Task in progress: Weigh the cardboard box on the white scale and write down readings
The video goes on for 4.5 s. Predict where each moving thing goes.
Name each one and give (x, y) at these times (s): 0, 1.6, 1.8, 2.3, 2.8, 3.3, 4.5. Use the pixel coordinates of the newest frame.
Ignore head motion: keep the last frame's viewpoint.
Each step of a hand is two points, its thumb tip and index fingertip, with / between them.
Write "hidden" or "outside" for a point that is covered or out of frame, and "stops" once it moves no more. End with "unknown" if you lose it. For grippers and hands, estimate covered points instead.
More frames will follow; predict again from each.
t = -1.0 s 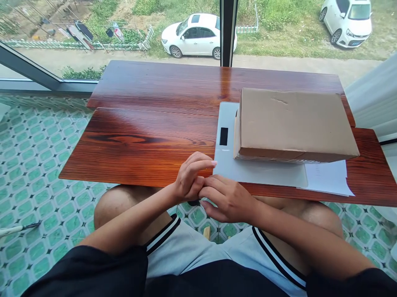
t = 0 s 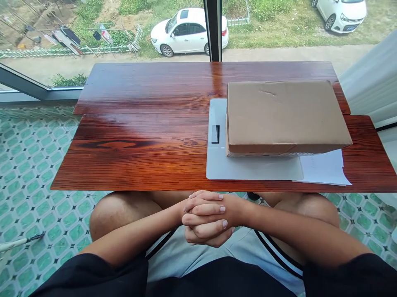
left hand: (219, 188)/(226, 185) (206, 193)/(216, 185) (200, 201)/(205, 191) (189, 203)/(192, 206) (191, 196)/(194, 204) (193, 196)/(194, 197) (191, 198)/(196, 200)

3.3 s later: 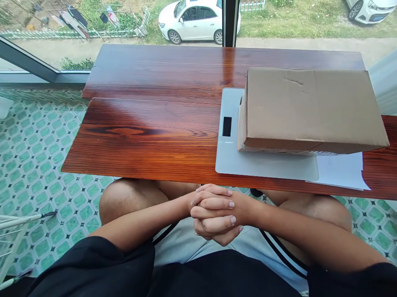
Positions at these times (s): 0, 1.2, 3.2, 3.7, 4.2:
right hand: (224, 195)/(223, 202) (230, 195)/(216, 201) (228, 189)/(220, 192) (221, 184)/(215, 191) (218, 180)/(212, 190)

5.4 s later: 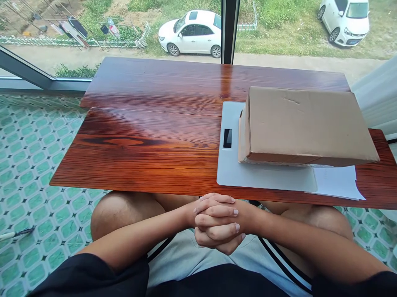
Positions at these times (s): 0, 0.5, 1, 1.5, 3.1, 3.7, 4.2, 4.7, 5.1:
left hand: (200, 201)/(205, 212) (200, 199)/(203, 213) (202, 199)/(206, 211) (201, 205)/(206, 217) (209, 204)/(209, 200) (226, 185)/(231, 185) (224, 198)/(215, 193) (262, 213)/(257, 190) (357, 251)/outside
right hand: (229, 198)/(222, 203) (232, 198)/(222, 206) (228, 200)/(219, 206) (230, 196)/(227, 206) (237, 192)/(235, 200) (247, 202)/(245, 216) outside (215, 215)/(209, 194) (315, 235)/(298, 160)

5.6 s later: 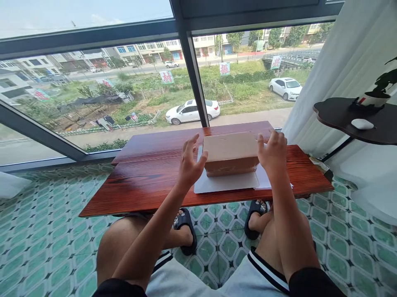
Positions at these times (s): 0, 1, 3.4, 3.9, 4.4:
brown cardboard box: (231, 153) (229, 153) (161, 162) (161, 164) (161, 166)
left hand: (205, 151)/(200, 134) (210, 154)/(206, 147) unknown
right hand: (259, 135)/(266, 130) (251, 142)/(255, 147) (179, 180)/(188, 159) (177, 178)/(190, 158) (174, 180)/(187, 158)

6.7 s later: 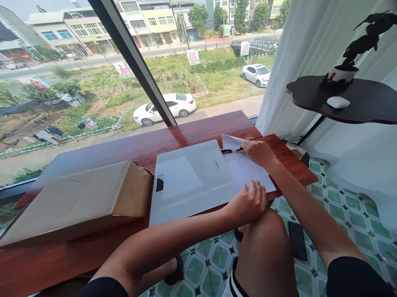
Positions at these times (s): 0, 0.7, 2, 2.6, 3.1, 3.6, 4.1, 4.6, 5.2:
black pen: (236, 150) (251, 151) (248, 152) (249, 152) (248, 151) (248, 153) (249, 151) (248, 151) (254, 152)
left hand: (264, 201)/(263, 187) (265, 203)/(268, 188) (269, 204)/(270, 195) (269, 208)/(274, 201) stops
right hand: (243, 150)/(245, 149) (235, 147)/(236, 152) (231, 153)/(239, 161) (232, 153)/(239, 160) (232, 153)/(239, 161) (230, 153)/(238, 160) (232, 153)/(239, 160) (231, 153)/(239, 160) (233, 147)/(242, 156)

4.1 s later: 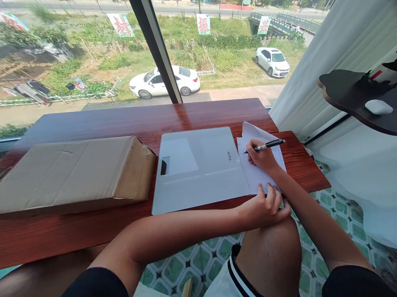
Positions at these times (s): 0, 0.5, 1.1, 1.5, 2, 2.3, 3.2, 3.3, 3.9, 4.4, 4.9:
black pen: (265, 146) (264, 146) (272, 148) (265, 145) (264, 145) (265, 144) (265, 144) (265, 144) (267, 150) (255, 142) (256, 139)
left hand: (278, 208)/(283, 200) (277, 207)/(282, 200) (278, 206)/(282, 198) (278, 206)/(282, 199) (279, 205)/(282, 198) (279, 204)/(282, 197) (278, 205)/(282, 199) (279, 205)/(282, 198) (277, 204)/(281, 197) (272, 203)/(282, 200) (249, 248)/(260, 246)
right hand: (246, 144)/(252, 153) (245, 145)/(252, 154) (250, 139)/(257, 150) (243, 143)/(251, 152) (242, 144)/(251, 153) (244, 144)/(251, 153) (243, 143)/(253, 152) (243, 143)/(252, 152) (253, 136)/(255, 136) (262, 139)/(260, 132) (266, 142)/(264, 136)

